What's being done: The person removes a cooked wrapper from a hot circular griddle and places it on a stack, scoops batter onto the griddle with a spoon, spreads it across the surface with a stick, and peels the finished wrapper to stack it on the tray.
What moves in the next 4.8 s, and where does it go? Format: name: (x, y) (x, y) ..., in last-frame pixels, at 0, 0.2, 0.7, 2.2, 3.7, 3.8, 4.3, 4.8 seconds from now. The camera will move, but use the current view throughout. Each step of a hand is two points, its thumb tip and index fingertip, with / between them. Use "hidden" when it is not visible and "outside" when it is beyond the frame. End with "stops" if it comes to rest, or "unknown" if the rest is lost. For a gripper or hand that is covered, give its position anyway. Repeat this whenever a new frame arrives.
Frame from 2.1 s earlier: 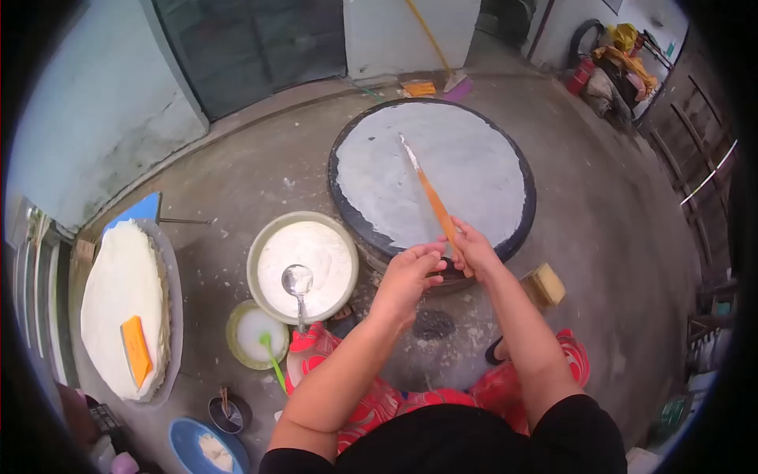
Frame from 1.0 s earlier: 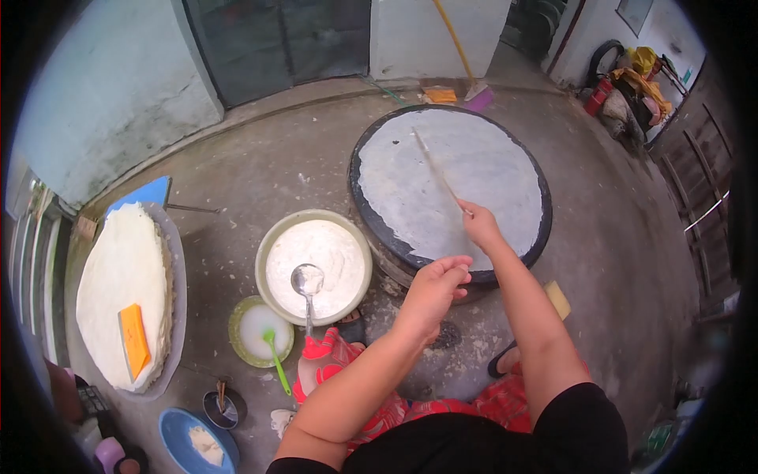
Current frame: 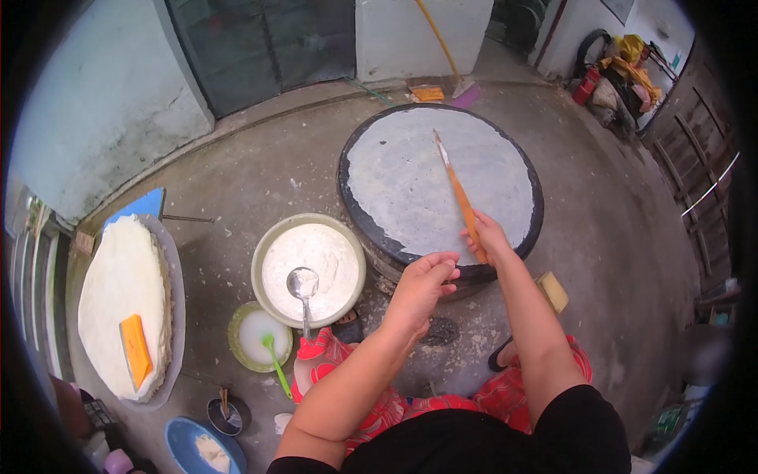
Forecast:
long wooden spreading stick: (459, 194) (453, 182) (461, 186) (472, 215) (508, 249) (525, 256) (428, 232) (432, 220)
left hand: (452, 262)/(458, 257) (453, 261)/(458, 256) (448, 260)/(455, 255) (444, 262)/(452, 257) (456, 274)/(462, 269) (458, 277)/(463, 271) stops
right hand: (476, 221)/(471, 209) (464, 204)/(459, 193) (466, 208)/(457, 200) (482, 239)/(476, 229) (523, 292)/(517, 279) (529, 292)/(525, 281) (463, 282)/(455, 268) (458, 265)/(453, 252)

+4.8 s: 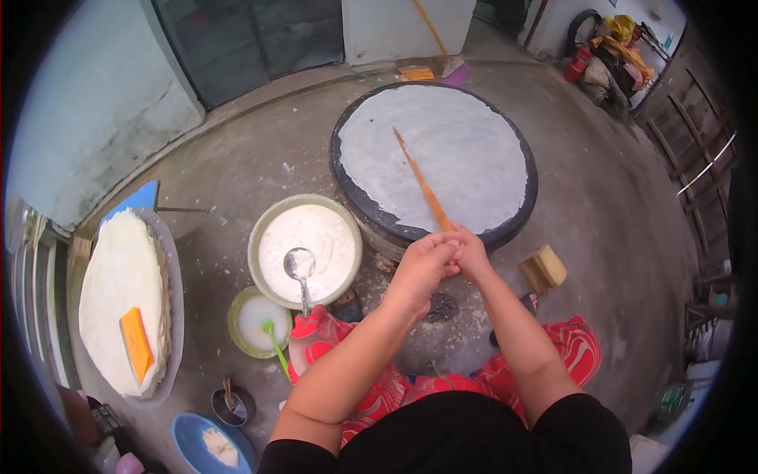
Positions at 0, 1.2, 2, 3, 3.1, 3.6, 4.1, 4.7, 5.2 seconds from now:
long wooden spreading stick: (426, 192) (342, 247) (336, 258) stops
orange plastic scraper: (136, 344) (136, 344) (136, 344) (335, 286) (370, 310) (560, 171) (507, 94) (400, 71) (382, 260)
left hand: (456, 242)/(464, 239) (454, 242)/(460, 237) (184, 265)/(164, 258) (341, 326)/(345, 313) (389, 335)/(397, 309) (334, 338)/(316, 314) (346, 269)/(336, 253) (342, 240)/(333, 229) (338, 279)/(328, 263)
right hand: (454, 236)/(448, 223) (369, 281)/(364, 269) (427, 350)/(425, 346) (402, 320)/(400, 290) (415, 313)/(410, 288) (553, 187)/(565, 182) (522, 116)/(530, 108) (416, 69)/(407, 58) (366, 240)/(369, 238)

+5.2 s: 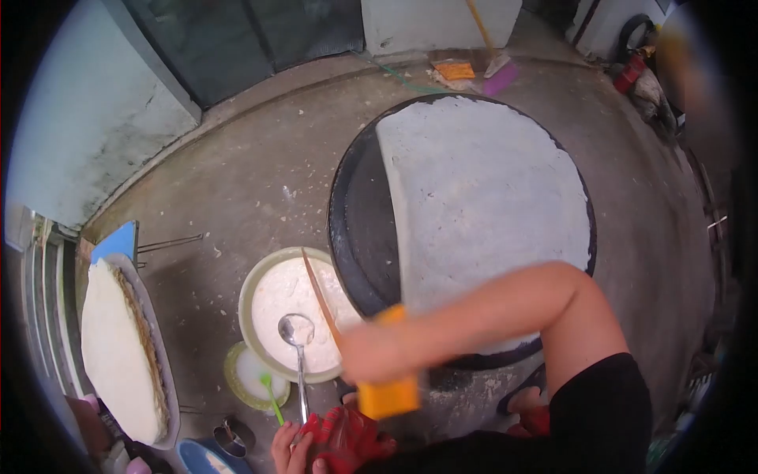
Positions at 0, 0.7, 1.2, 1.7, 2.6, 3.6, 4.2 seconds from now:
orange plastic scraper: (387, 373) (628, 353) (445, 458) (448, 447) (440, 428) (429, 435) (423, 439)
thin round white wrapper: (483, 207) (483, 207) (483, 207) (510, 253) (552, 205) (489, 222) (436, 238)
left hand: (321, 460)/(310, 435) outside outside (433, 376)/(458, 361) (545, 274)/(548, 266) (416, 266)/(409, 271) (323, 284)/(323, 284)
right hand: (366, 373)/(370, 366) (604, 297)/(615, 293) (459, 467)/(471, 449) (475, 457)/(473, 449) (483, 451)/(480, 445) (471, 456)/(470, 450) (467, 458)/(467, 453)

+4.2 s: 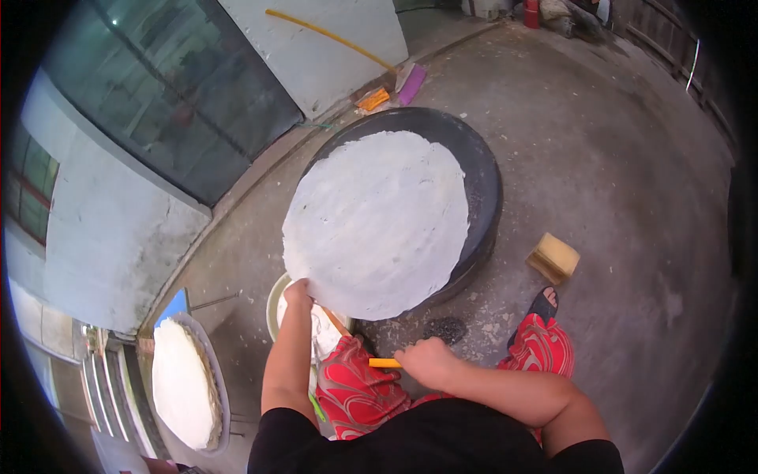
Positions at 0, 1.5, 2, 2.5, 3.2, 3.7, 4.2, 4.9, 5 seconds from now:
orange plastic scraper: (386, 363) (443, 362) (428, 357) (428, 359) (431, 362) (401, 348) (454, 343) (249, 338) (203, 351)
thin round white wrapper: (377, 224) (390, 200) (387, 195) (385, 194) (386, 198) (383, 197) (374, 222) (198, 261) (158, 306)
left hand: (304, 276)/(306, 277) (383, 272)/(388, 263) (380, 269)/(384, 257) (378, 269)/(383, 256) (381, 267)/(384, 255) (380, 269)/(384, 263) (342, 288)/(346, 284) (113, 323)/(112, 315) (97, 366)/(94, 358)
right hand: (408, 363)/(409, 360) (407, 376)/(406, 364) (403, 368)/(408, 360) (406, 373)/(407, 365) (402, 370)/(397, 361) (409, 357)/(409, 345) (458, 302)/(482, 262) (213, 289)/(201, 279) (166, 312)/(153, 305)

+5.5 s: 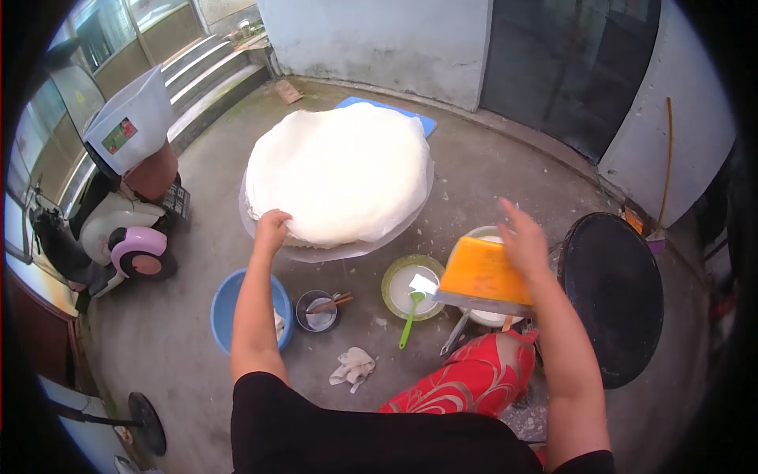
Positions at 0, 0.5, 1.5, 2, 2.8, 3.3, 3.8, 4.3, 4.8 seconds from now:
long wooden spreading stick: (508, 320) (508, 320) (508, 320) (508, 320) (631, 276) (658, 309) (631, 334) (609, 347) (505, 298)
orange plastic scraper: (486, 276) (562, 302) (513, 239) (328, 193) (331, 211) stops
left hand: (280, 224)/(288, 216) (266, 211)/(270, 209) (470, 288)/(467, 254) (312, 206)/(318, 207) (396, 302)/(395, 291) (416, 320)/(417, 313) (424, 326)/(427, 322) (430, 329)/(433, 324) (408, 331)/(401, 314)
right hand: (504, 228)/(505, 202) (586, 274)/(592, 262) (533, 261)/(526, 251) (515, 329)/(526, 326) (623, 314)/(630, 301) (647, 319)/(649, 321) (611, 391)/(623, 380) (577, 398)/(591, 386) (539, 328)/(536, 310)

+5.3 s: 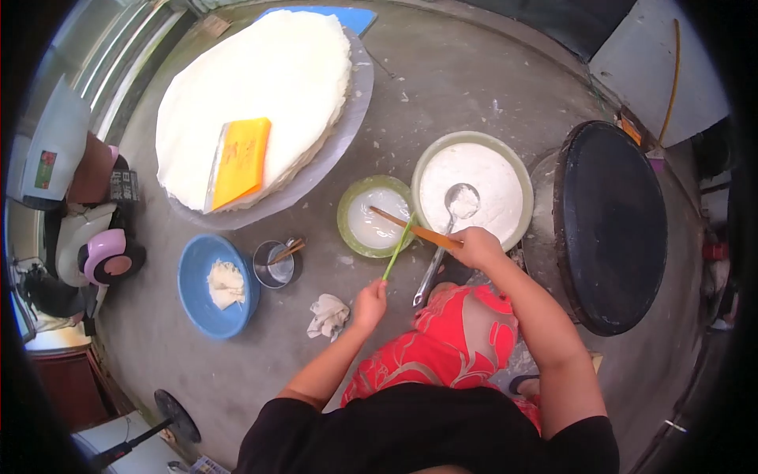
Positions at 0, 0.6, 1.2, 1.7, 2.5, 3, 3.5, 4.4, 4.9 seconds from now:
long wooden spreading stick: (424, 233) (435, 234) (447, 235) (550, 263) (604, 300) (614, 305) (614, 306) (543, 303) (535, 294)
green plastic brush: (398, 249) (376, 235) (374, 232) (386, 246) stops
metal ladle: (452, 220) (452, 220) (452, 220) (454, 219) (472, 224) (478, 207) (471, 230) (462, 231) (458, 232)
left hand: (382, 282)/(380, 285) (374, 262)/(376, 265) (371, 258)/(369, 261) (445, 248)/(454, 261) (451, 253)/(443, 254) (470, 239)/(460, 240) (461, 261)/(463, 269) (451, 262)/(457, 272) (447, 265)/(453, 272)

